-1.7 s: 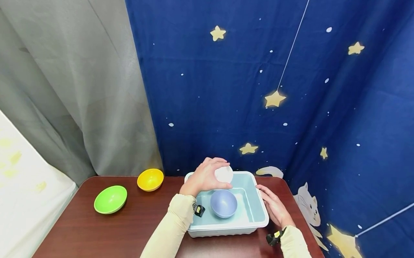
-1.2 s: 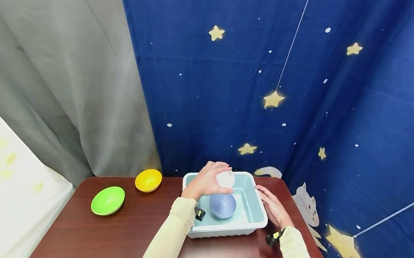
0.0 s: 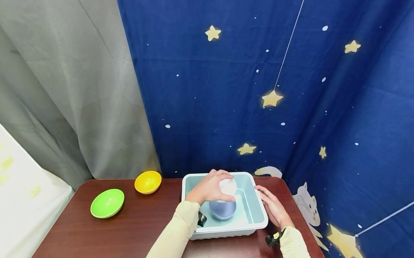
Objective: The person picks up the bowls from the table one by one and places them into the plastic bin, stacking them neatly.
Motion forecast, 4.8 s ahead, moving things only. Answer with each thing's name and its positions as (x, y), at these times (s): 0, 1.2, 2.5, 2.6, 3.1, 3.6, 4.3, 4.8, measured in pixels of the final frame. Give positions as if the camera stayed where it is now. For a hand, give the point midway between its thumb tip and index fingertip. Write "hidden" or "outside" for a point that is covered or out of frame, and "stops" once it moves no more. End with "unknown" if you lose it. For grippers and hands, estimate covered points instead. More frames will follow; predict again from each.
white bowl: (224, 188) (225, 194) (223, 200) (223, 200) (222, 201) (222, 201) (223, 204) (223, 205)
left hand: (232, 190) (231, 197) (228, 204) stops

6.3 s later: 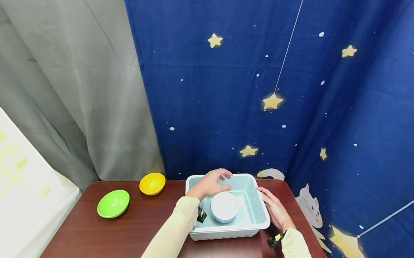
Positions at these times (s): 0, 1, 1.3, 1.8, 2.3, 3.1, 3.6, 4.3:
left hand: (229, 182) (208, 170) (199, 169) (182, 166) (168, 168) (153, 172) (151, 175) (154, 176)

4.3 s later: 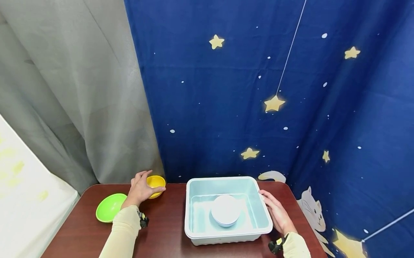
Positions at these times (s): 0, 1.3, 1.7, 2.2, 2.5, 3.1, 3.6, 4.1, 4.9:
left hand: (154, 179) (155, 183) (156, 184) (155, 183) (156, 183) (156, 186) (156, 187) (157, 187) (160, 184)

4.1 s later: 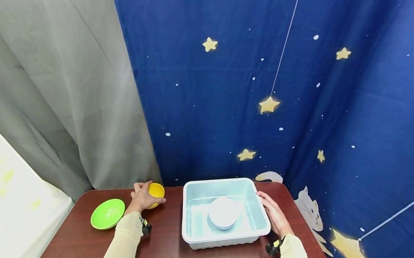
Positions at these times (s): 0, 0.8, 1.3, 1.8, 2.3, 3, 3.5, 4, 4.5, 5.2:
yellow bowl: (153, 194) (155, 190) (157, 187) (158, 185) (160, 182) (166, 177) (171, 173) (178, 174) (188, 175) (196, 179)
left hand: (154, 191) (157, 187) (160, 184) (160, 182) (163, 179) (169, 175) (175, 171) (182, 174) (192, 175) (201, 179)

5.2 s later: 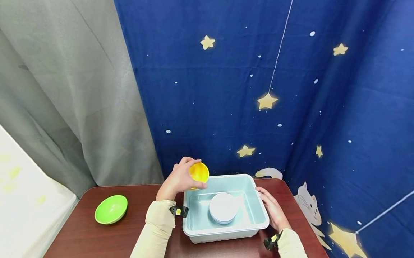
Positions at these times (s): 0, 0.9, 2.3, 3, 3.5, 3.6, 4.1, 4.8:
yellow bowl: (196, 175) (206, 176) (222, 184) (226, 188) (228, 193) (228, 193) (226, 195) (225, 198)
left hand: (200, 175) (211, 176) (227, 185) (230, 190) (232, 195) (233, 196) (231, 197) (229, 200)

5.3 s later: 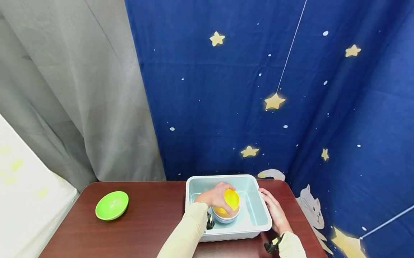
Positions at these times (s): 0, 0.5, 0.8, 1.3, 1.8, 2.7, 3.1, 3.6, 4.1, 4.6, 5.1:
left hand: (231, 204) (231, 205) (231, 204) (230, 203) (230, 199) (229, 194) (227, 187) (220, 179) (204, 174) (191, 175) (169, 173)

